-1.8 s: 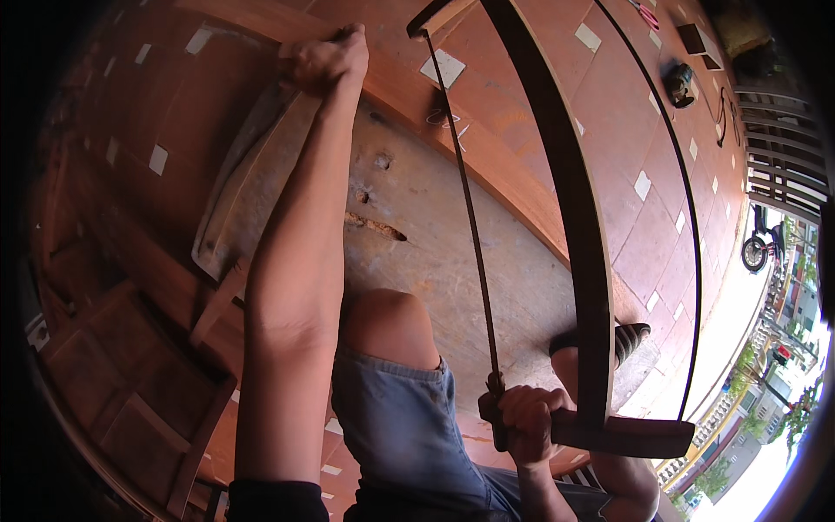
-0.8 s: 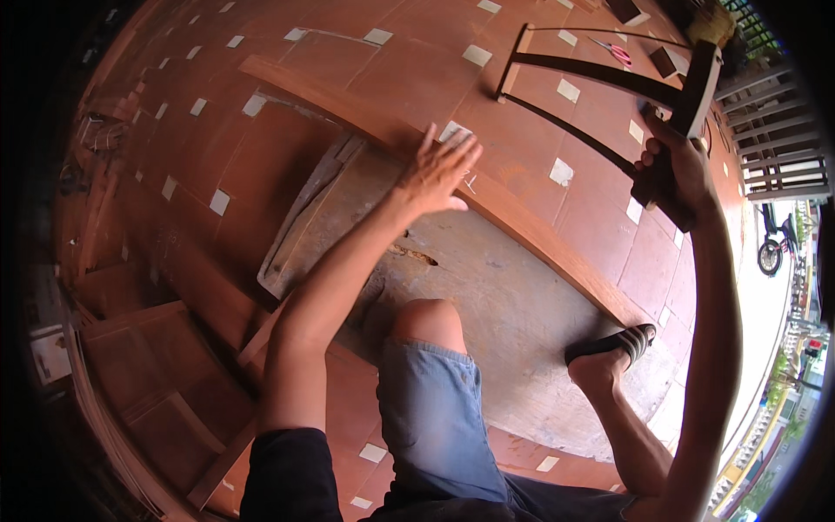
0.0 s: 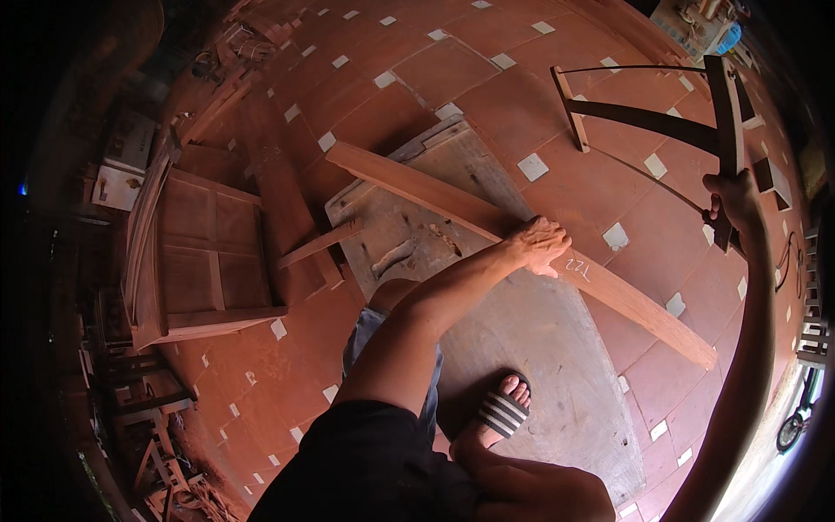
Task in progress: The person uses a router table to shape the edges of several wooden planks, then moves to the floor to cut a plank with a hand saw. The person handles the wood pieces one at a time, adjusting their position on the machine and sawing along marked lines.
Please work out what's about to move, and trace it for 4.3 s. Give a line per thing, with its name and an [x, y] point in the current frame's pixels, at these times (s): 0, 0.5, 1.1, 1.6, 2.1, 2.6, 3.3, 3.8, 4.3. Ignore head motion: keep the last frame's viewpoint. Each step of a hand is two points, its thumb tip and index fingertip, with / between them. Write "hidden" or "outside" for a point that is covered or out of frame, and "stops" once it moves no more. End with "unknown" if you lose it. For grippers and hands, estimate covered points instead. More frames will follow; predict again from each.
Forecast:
wooden frame bow saw: [646, 119] [655, 124] [678, 93] [601, 140] [564, 144] [555, 144] [555, 158] [555, 154] [559, 164]
long wooden plank with chalk mark: [522, 238] [509, 260] [489, 201] [497, 164] stops
left hand: [553, 275]/[557, 241] [548, 276]/[542, 246] [498, 213]/[471, 197] [511, 171]/[483, 161] [509, 173]/[493, 140] [510, 170]/[493, 139] [505, 173]/[492, 136] stops
right hand: [709, 181]/[718, 193] [711, 178]/[719, 191] [695, 189]/[697, 222] [594, 269]/[593, 286] [556, 257]/[554, 275] [545, 248]/[548, 267] [544, 246]/[532, 260] [543, 238]/[532, 254] [543, 253]/[545, 270]

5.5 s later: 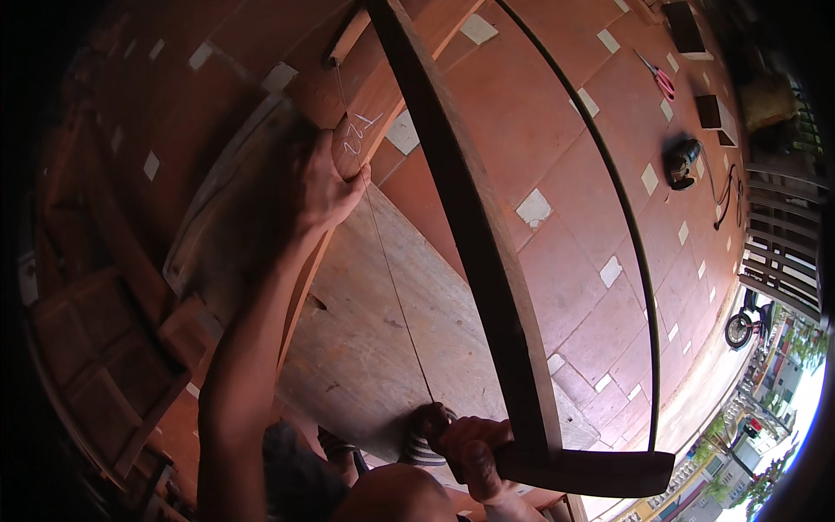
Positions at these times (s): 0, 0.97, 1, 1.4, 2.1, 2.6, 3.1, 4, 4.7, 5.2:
wooden frame bow saw: [472, 209] [429, 123] [427, 119] [468, 212] [463, 201] [417, 94] outside [442, 114] [479, 201] [442, 114]
long wooden plank with chalk mark: [348, 154] [348, 165] [349, 164] [352, 156] [349, 159] [344, 160] [320, 166] [347, 158] [351, 157] [354, 162]
left hand: [364, 168]/[336, 136] [372, 180]/[351, 141] [370, 180]/[348, 138] [362, 179]/[333, 133] [361, 177]/[336, 140] [362, 178]/[335, 128] [445, 212]/[443, 155] [364, 174]/[335, 132] [363, 171]/[337, 144] [366, 174]/[341, 151]
right hand: [463, 433]/[467, 437] [404, 233]/[404, 253] [404, 231]/[403, 251] [454, 423]/[455, 429] [451, 397]/[449, 405] [386, 186]/[392, 214] [394, 32]/[402, 68] [429, 290]/[422, 301] [456, 407]/[460, 402] [411, 223]/[410, 250]

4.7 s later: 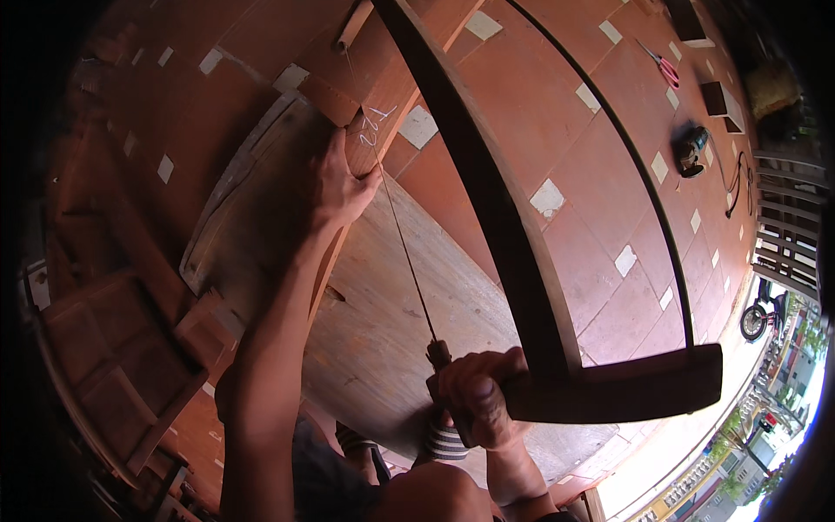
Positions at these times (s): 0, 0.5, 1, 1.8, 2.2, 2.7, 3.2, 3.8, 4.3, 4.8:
wooden frame bow saw: [491, 183] [450, 101] [479, 176] [462, 129] [501, 218] [461, 132] [458, 95] [467, 125] [492, 174] [524, 97]
long wooden plank with chalk mark: [363, 149] [366, 152] [356, 154] [368, 149] [357, 147] [369, 148] [387, 142] [386, 141] stops
left hand: [374, 166]/[348, 141] [378, 168]/[352, 147] [379, 160]/[353, 136] [377, 167]/[350, 140] [374, 164]/[349, 139] [375, 169]/[348, 134] [384, 168]/[357, 139] [382, 170]/[354, 140] [381, 167]/[352, 142] [382, 162]/[349, 120]
right hand: [477, 389]/[481, 386] [425, 208]/[425, 235] [470, 326]/[475, 337] [437, 231]/[441, 251] [495, 441]/[497, 440] [456, 268]/[462, 292] [438, 198]/[448, 225] [462, 259]/[468, 284] [496, 393]/[501, 405] [531, 327]/[524, 338]

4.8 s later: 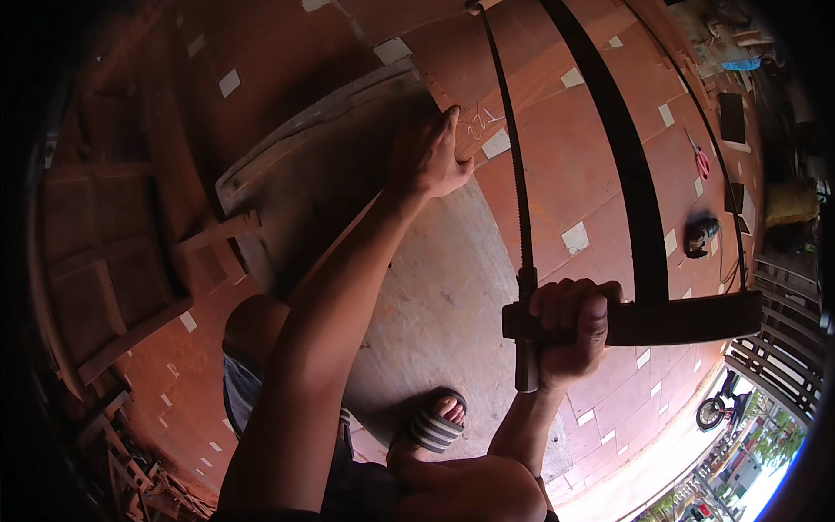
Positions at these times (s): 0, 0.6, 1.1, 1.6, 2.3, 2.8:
wooden frame bow saw: [626, 150] [656, 287] [564, 292] [566, 289] [557, 282] [553, 285]
long wooden plank with chalk mark: [465, 136] [444, 126] [450, 136] [450, 136] [450, 136] [411, 190]
short wooden stick: [218, 234] [218, 234] [218, 234] [218, 231] [328, 170] [336, 166]
left hand: [463, 156]/[448, 109] [426, 185]/[458, 136] [254, 335]/[247, 314] [232, 213]/[220, 210] [283, 220]/[281, 204] [292, 345]/[300, 328]
right hand: [604, 301]/[585, 317] [590, 391]/[596, 396] [500, 384]/[521, 377] [511, 388]/[525, 374] [516, 384]/[527, 366] [465, 230]/[469, 222]

